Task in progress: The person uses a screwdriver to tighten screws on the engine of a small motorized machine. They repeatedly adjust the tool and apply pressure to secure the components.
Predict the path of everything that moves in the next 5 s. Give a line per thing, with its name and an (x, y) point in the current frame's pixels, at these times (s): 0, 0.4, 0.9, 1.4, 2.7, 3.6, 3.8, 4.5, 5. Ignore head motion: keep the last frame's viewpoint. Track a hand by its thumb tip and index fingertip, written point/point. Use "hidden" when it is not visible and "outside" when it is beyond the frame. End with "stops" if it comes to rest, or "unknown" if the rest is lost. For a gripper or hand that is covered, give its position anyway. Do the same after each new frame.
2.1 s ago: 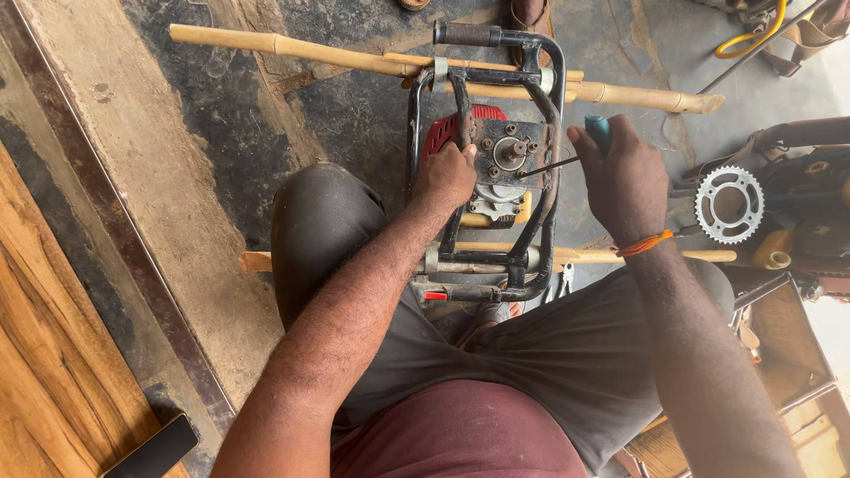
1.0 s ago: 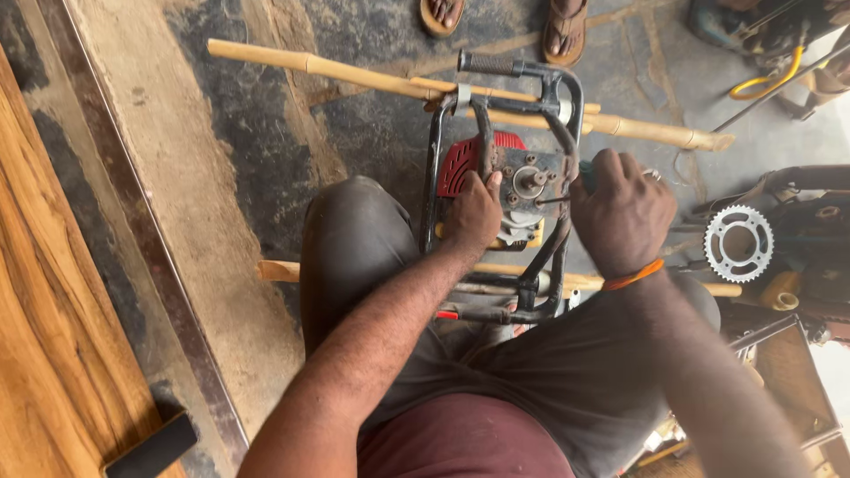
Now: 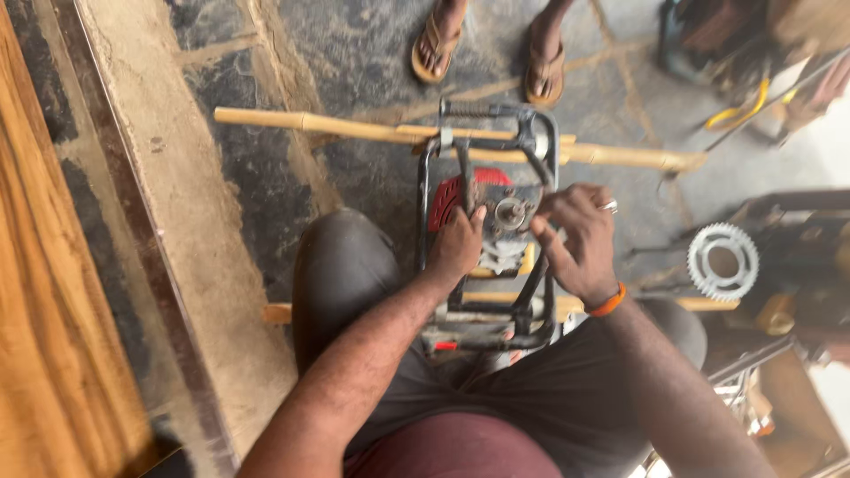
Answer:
teal T-handle screwdriver: (562, 216) (576, 221) (549, 217) (565, 217) (552, 224) (553, 217) (553, 216) (540, 219) (549, 219)
left hand: (483, 209)/(465, 218) (479, 209)/(460, 216) (481, 211)/(462, 219) (529, 227)/(518, 200) (537, 237)/(531, 229) (529, 227)/(529, 223) (529, 228)/(538, 220) (540, 237)/(541, 223) (536, 236)/(532, 224)
right hand: (534, 218)/(541, 215) (543, 219)/(584, 214) (570, 234)/(547, 204) (539, 231)/(598, 222) (559, 240)/(535, 213) (564, 234)/(529, 213) (568, 214)/(609, 208) (566, 238)/(540, 208) (568, 213)/(604, 191)

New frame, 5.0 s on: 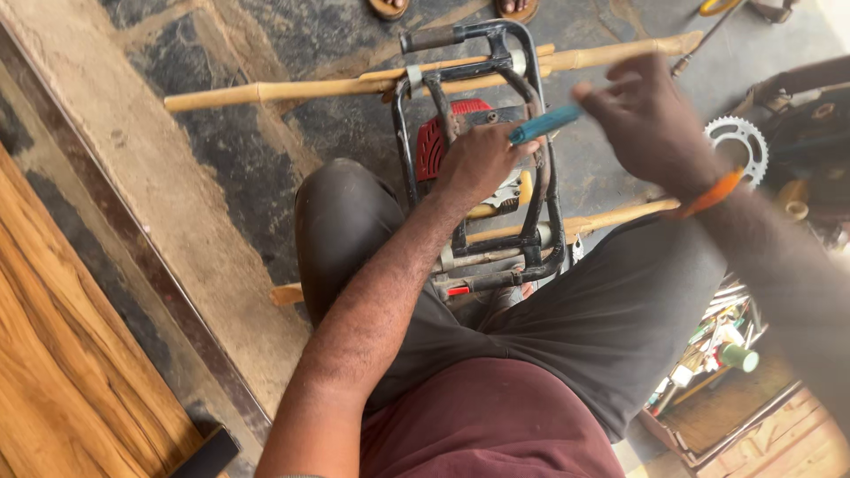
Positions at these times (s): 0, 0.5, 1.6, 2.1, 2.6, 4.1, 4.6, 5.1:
teal T-handle screwdriver: (545, 125) (554, 121) (557, 117) (528, 127) (547, 134) (515, 125) (526, 126) (519, 126)
left hand: (532, 149)/(527, 138) (529, 146)/(520, 148) (538, 149)/(535, 136) (536, 148)/(527, 139) (541, 145)/(537, 138) (476, 184)/(445, 164) (484, 197)/(447, 169) (480, 195)/(441, 168)
right hand: (564, 107)/(602, 76) (534, 117)/(546, 102) (554, 138)/(568, 88) (562, 132)/(528, 118) (545, 117)/(559, 80) (491, 109)/(528, 100) (498, 127)/(524, 107) (508, 149)/(504, 111)

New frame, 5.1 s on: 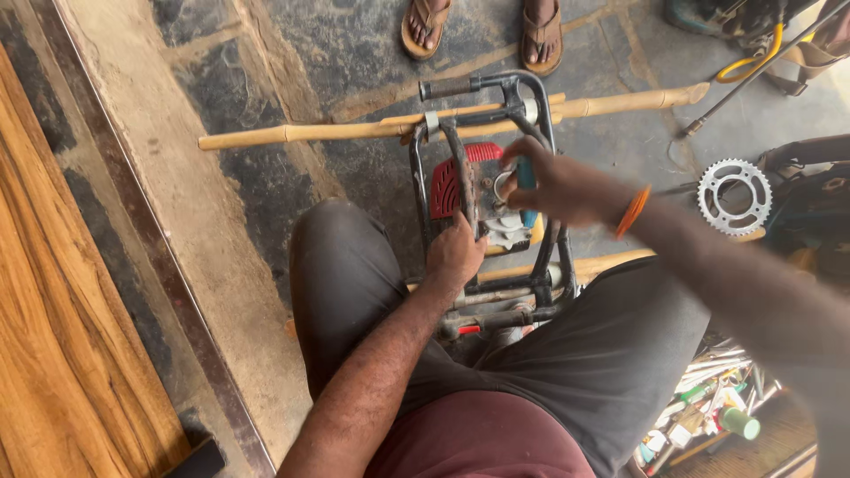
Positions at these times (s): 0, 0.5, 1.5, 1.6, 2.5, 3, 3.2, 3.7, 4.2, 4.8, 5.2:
teal T-handle screwdriver: (526, 183) (528, 182) (533, 181) (531, 183) (520, 188) (525, 180) (519, 181) (519, 204) (522, 202) (530, 179) (525, 183)
left hand: (486, 239)/(451, 208) (489, 237)/(461, 211) (506, 203)/(514, 194) (508, 199)/(512, 192) (507, 199)/(507, 192) (504, 206)/(514, 184) (509, 202)/(507, 189) (508, 203)/(505, 195) (505, 204)/(502, 202) (509, 204)/(511, 187) (498, 214)/(493, 196)
right hand: (513, 204)/(514, 168) (496, 185)/(538, 171) (508, 199)/(559, 168) (515, 212)/(545, 197) (534, 176)/(532, 153) (519, 198)/(550, 162) (526, 213)/(526, 160) (533, 191)/(509, 191) (523, 193)/(503, 203) (527, 212)/(552, 182) (521, 208)/(555, 181)

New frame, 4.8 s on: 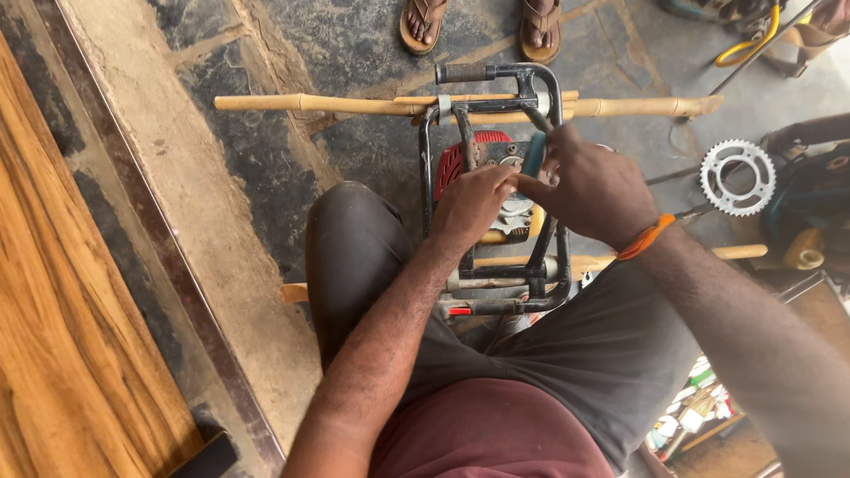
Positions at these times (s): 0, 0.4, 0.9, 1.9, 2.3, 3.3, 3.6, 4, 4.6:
teal T-handle screwdriver: (534, 157) (529, 162) (513, 164) (520, 170) (530, 159) (546, 119) (533, 117) (538, 116) (502, 114)
left hand: (514, 184)/(515, 168) (502, 197)/(497, 179) (505, 196)/(495, 187) (499, 194)/(500, 177) (505, 196)/(497, 184) (494, 189)/(472, 155) (475, 167)/(471, 189) (476, 170)/(480, 192) (475, 163)/(479, 184)
right hand: (532, 188)/(556, 157) (526, 184)/(559, 157) (531, 190)/(512, 154) (538, 150)/(569, 113) (527, 186)/(530, 118) (530, 137)/(548, 112) (516, 123)/(532, 118) (522, 120)/(544, 97) (497, 117)/(519, 107)

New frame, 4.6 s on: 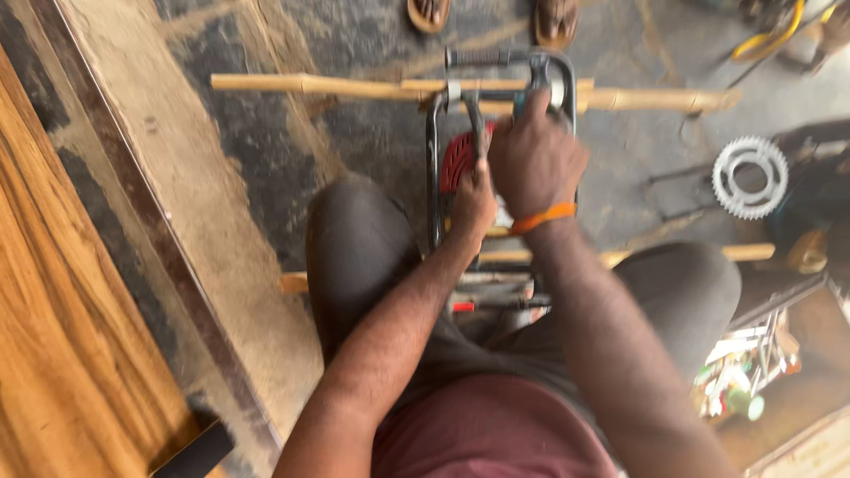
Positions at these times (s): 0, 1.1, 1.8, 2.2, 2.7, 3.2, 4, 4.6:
teal T-handle screwdriver: (522, 106) (506, 123) (536, 119) (551, 117) (543, 125) (529, 130) (547, 124) (521, 131)
left hand: (486, 154)/(488, 176) (490, 163)/(478, 172) (491, 162)/(479, 165) (493, 156)/(481, 164) (500, 161)/(484, 169) (522, 158)/(517, 144) (517, 153)/(517, 148) (512, 154)/(504, 154)
right hand: (518, 109)/(541, 99) (496, 149)/(527, 116) (488, 135)/(494, 113) (522, 139)/(535, 133) (556, 111)/(588, 80) (552, 127)/(518, 112) (537, 124)/(588, 97) (544, 139)/(514, 117)

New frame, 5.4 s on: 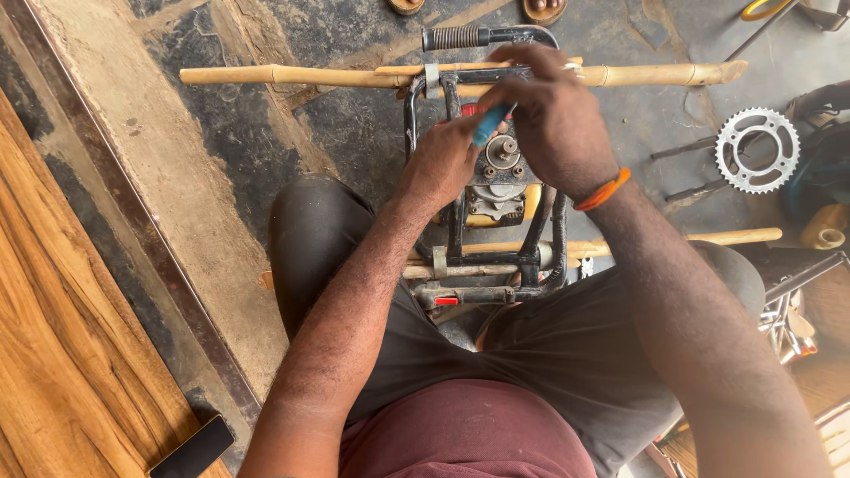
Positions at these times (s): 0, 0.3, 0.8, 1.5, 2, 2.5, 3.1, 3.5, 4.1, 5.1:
teal T-handle screwdriver: (491, 122) (500, 100) (502, 109) (491, 134) (492, 128) (493, 130) (509, 95) (494, 121) (499, 105) (501, 109)
left hand: (483, 143)/(492, 116) (486, 131)/(485, 132) (496, 135)/(492, 124) (479, 129)/(481, 114) (482, 142)/(482, 132) (481, 132)/(483, 104) (490, 133)/(485, 129) (487, 139)/(488, 126) (490, 133)/(478, 118) (491, 138)/(480, 123)
right hand: (511, 95)/(488, 84) (482, 129)/(506, 96) (498, 124)/(488, 88) (482, 126)/(471, 122) (501, 113)/(478, 113) (503, 110)/(478, 93) (490, 114)/(537, 67) (499, 101)/(483, 102) (482, 131)/(530, 83) (472, 141)/(529, 50)

